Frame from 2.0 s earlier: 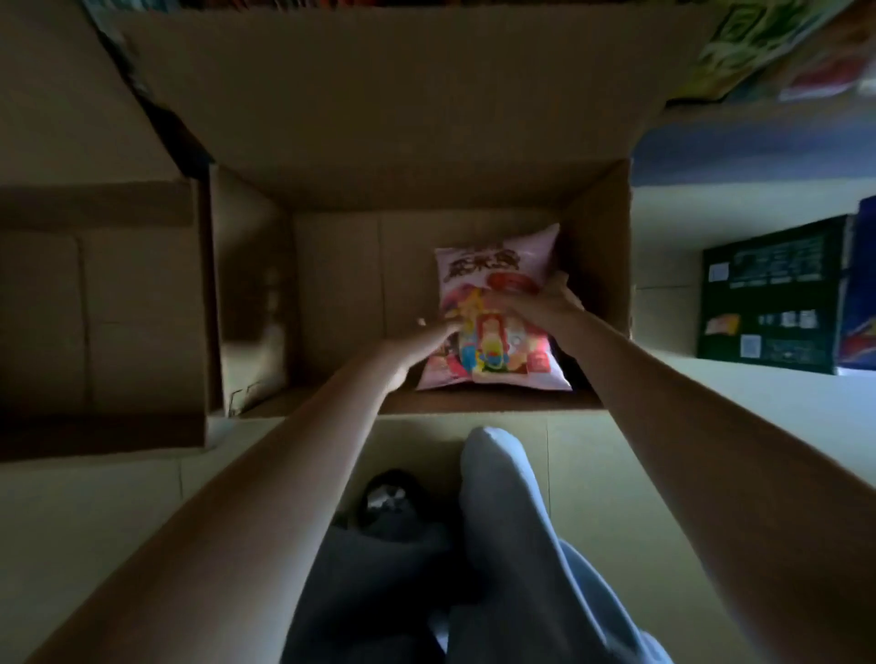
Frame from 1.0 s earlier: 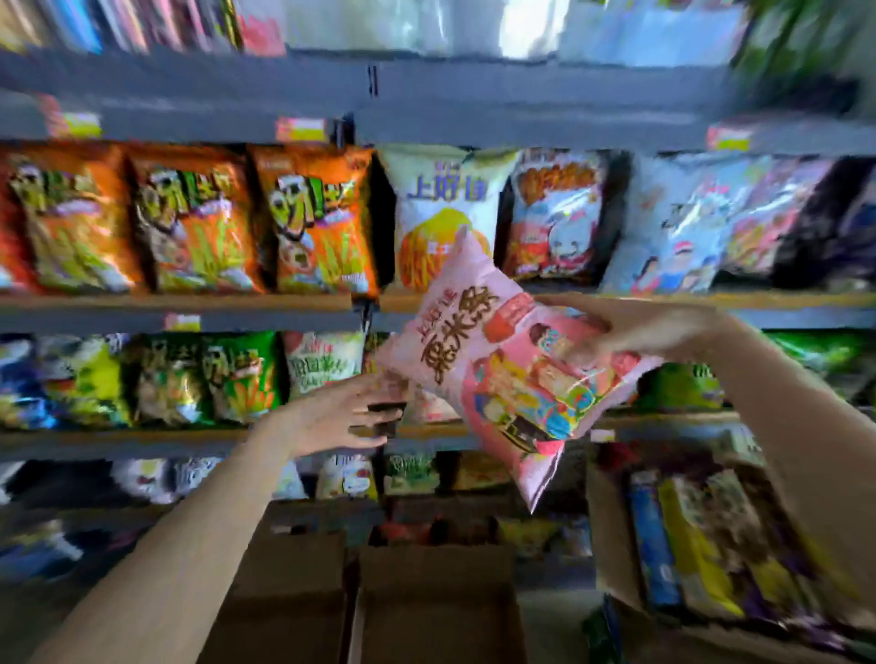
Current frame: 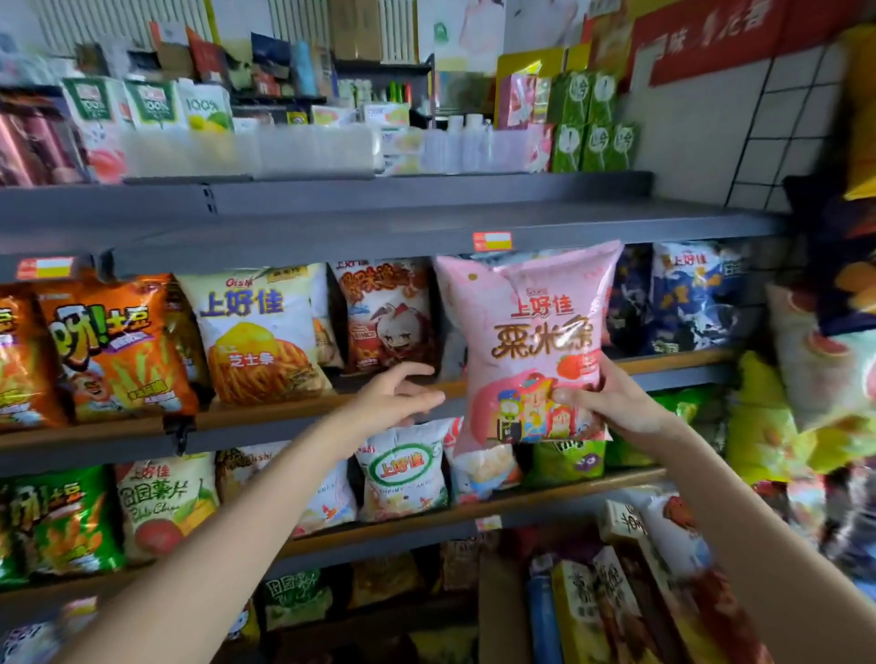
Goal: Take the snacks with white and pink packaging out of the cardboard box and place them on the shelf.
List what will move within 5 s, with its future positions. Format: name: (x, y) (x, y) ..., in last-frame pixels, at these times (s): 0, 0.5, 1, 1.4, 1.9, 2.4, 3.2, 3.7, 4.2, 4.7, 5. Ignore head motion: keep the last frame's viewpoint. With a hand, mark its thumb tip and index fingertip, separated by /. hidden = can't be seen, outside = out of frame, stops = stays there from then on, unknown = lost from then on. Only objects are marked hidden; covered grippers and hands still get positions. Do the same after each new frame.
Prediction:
pink snack bag: (531, 345) (678, 312) (650, 280) (618, 296) (610, 301) stops
white and red cartoon snack bag: (691, 568) (691, 568) (691, 568) (691, 568) (691, 568) (691, 568) (598, 432) (351, 314) (356, 325) (385, 330) (386, 334)
left hand: (445, 393)/(441, 371) (572, 391)/(560, 369) (585, 332)/(563, 318) (585, 325)/(551, 304) (602, 336)/(567, 282) (653, 457)/(620, 426) (605, 437)/(590, 423) (337, 357)/(319, 330) (287, 376)/(280, 337) (295, 387)/(293, 348) (287, 387)/(290, 349)
right hand: (554, 403)/(550, 355) (667, 375)/(715, 316) (674, 333)/(679, 273) (640, 346)/(650, 281) (616, 331)/(613, 309) (690, 431)/(681, 403) (633, 404)/(617, 358) (400, 355)/(411, 277) (358, 352)/(370, 288) (371, 335)/(396, 289) (372, 332)/(385, 299)

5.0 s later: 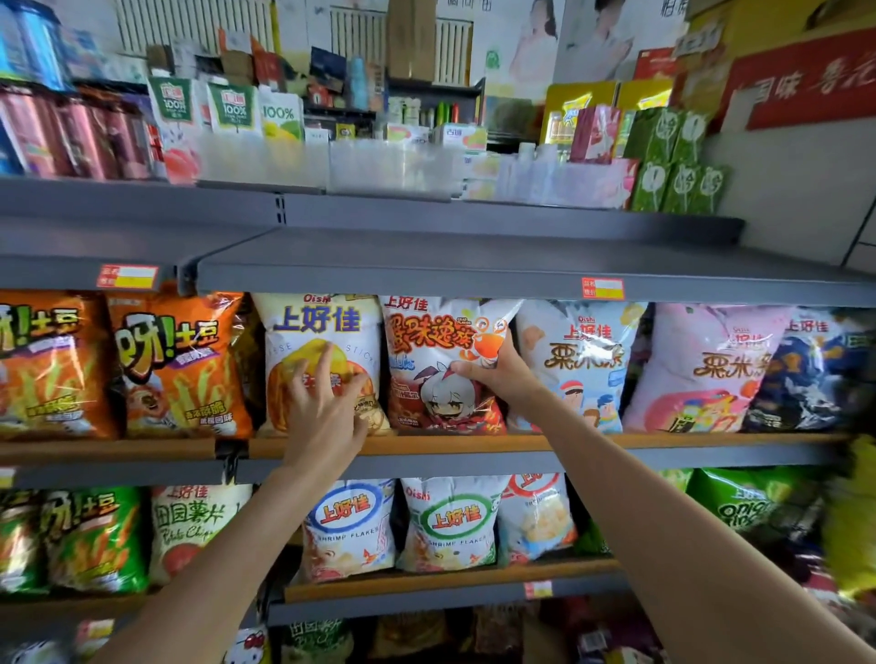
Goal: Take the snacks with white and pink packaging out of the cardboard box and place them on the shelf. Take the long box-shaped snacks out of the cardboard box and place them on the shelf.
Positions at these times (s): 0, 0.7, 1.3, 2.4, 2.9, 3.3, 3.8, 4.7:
white and red cartoon snack bag: (445, 364) (436, 358) (445, 358) (396, 362) stops
orange and white chip box: hidden hidden hidden outside outside outside outside (829, 184)
orange and white chip box: hidden hidden hidden outside outside (847, 633) outside (814, 178)
left hand: (355, 422)/(362, 380) (421, 430)/(437, 365) (417, 449)/(438, 389) outside/(731, 646) outside (850, 626)/(786, 588) outside/(863, 188) (795, 218)/(765, 203)
right hand: (453, 372)/(466, 335) (454, 399)/(463, 323) (467, 394)/(469, 318) outside outside/(860, 660) (834, 548)/(819, 508) outside (794, 205)/(796, 182)

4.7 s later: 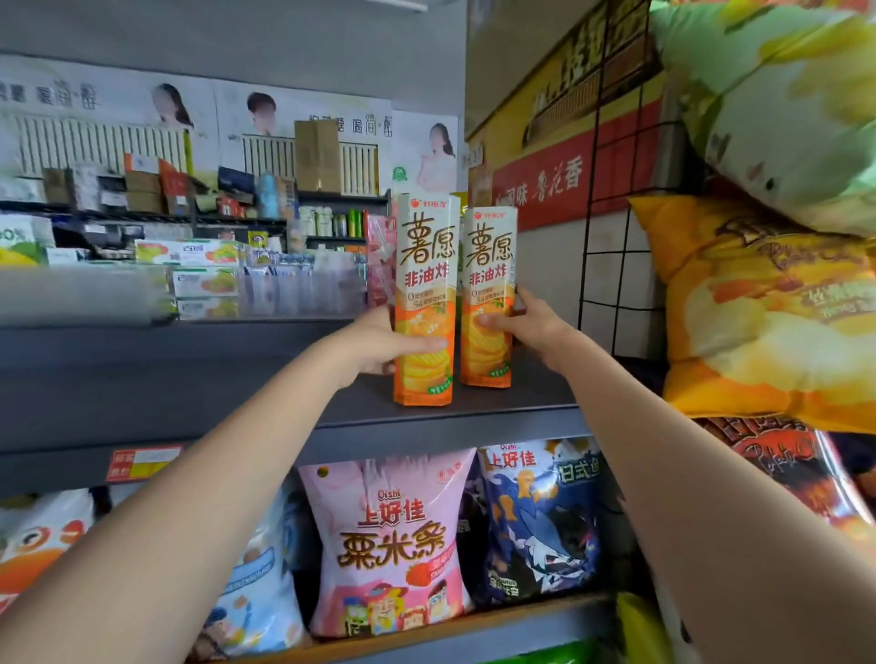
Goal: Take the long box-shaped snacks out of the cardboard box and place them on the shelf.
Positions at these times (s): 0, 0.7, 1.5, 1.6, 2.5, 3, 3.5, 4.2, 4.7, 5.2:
orange and white chip box: (489, 297) (491, 293) (491, 279) (491, 279) (491, 279) (491, 279) (491, 279) (491, 279) (491, 279) hidden
orange and white chip box: (426, 298) (414, 294) (529, 297) (528, 298) hidden hidden (528, 316) stops
yellow and white chip box: hidden hidden hidden hidden outside outside (498, 388) (450, 293) (449, 287) (446, 405)
left hand: (448, 338)/(435, 319) (436, 335)/(399, 309) (525, 369)/(497, 330) (528, 374)/(500, 343) outside outside (522, 521)/(527, 474) (447, 381)/(416, 298) (448, 354)/(421, 295) outside/(419, 653)
right hand: (476, 319)/(493, 291) (468, 333)/(506, 317) (536, 354)/(542, 336) (540, 358)/(545, 336) outside outside (489, 432)/(531, 371) (437, 353)/(474, 315) (447, 352)/(477, 310) (484, 589)/(474, 579)

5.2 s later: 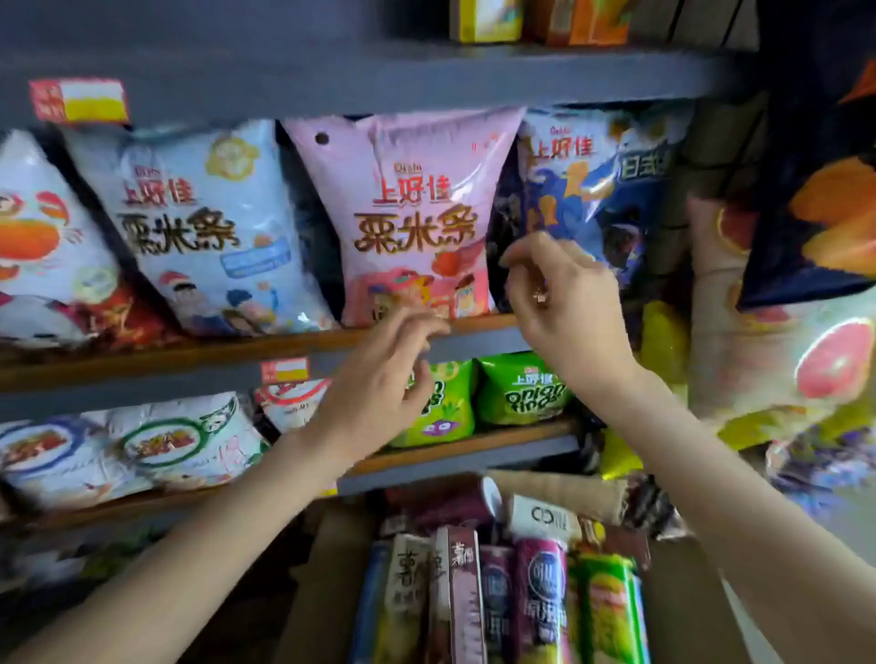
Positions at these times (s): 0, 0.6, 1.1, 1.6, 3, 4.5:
yellow and white chip box: (404, 598) (404, 598) (391, 632) (322, 517) outside outside
brown and white chip box: (456, 596) (456, 596) (449, 620) (402, 653) hidden (466, 261)
left hand: (424, 360)/(446, 328) (374, 585)/(366, 554) (421, 627)/(398, 609) (347, 522)/(380, 486) (383, 79)/(394, 26) (470, 347)/(527, 239)
right hand: (519, 268)/(507, 265) (423, 574)/(461, 522) (442, 566)/(470, 517) (399, 447)/(406, 443) outside (473, 188)/(478, 120)

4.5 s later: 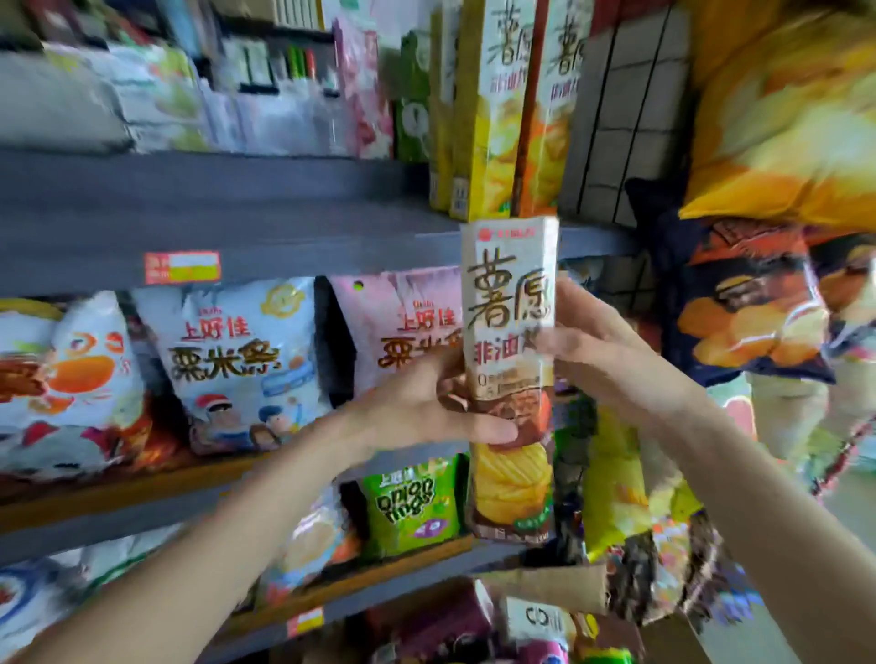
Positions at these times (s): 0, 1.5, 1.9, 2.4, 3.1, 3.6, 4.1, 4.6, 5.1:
brown and white chip box: (509, 381) (401, 113) (392, 144) stops
brown and white chip box: (561, 626) (561, 626) (561, 626) (547, 618) (514, 560) (417, 526) (335, 125) (410, 97) (417, 96)
left hand: (518, 437)/(533, 360) (422, 161)/(409, 134) (488, 370)/(513, 345) (500, 622)/(502, 598) (519, 581)/(508, 576) (428, 534)/(428, 493) (344, 219)/(304, 158) (332, 201)/(339, 184) (345, 267)/(357, 241)
right hand: (514, 339)/(492, 288) (397, 192)/(429, 147) (534, 361)/(530, 370) (576, 628)/(566, 601) (522, 601)/(528, 553) (428, 503)/(417, 480) (324, 245)/(417, 148) (385, 156)/(442, 130) (393, 177)/(458, 133)

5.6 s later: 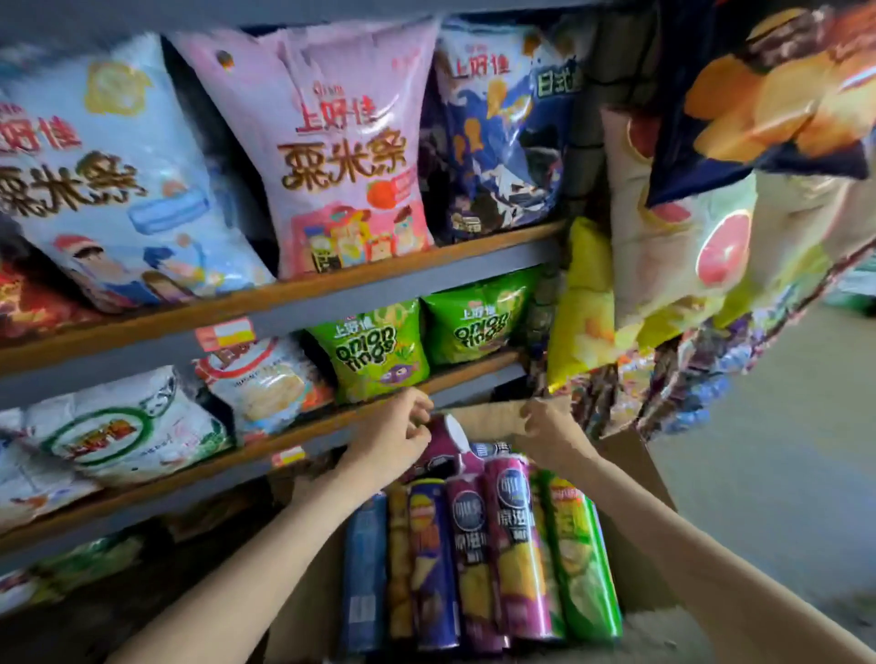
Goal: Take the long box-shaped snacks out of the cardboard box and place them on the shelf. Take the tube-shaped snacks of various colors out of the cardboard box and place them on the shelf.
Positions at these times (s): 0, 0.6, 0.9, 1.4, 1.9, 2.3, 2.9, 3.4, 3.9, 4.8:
pink chip tube: (517, 545) (463, 477) (351, 490) (298, 521) outside hidden outside outside outside hidden
pink chip tube: (475, 561) (475, 561) (475, 561) (467, 559) (51, 321) hidden outside outside hidden hidden
left hand: (421, 427)/(431, 408) (453, 495)/(430, 468) (382, 505)/(373, 462) (320, 542)/(322, 502) (60, 392)/(125, 278) unknown
right hand: (508, 439)/(520, 418) (434, 459)/(465, 429) (393, 412)/(397, 435) (440, 526)/(491, 469) (206, 236)/(295, 124) unknown

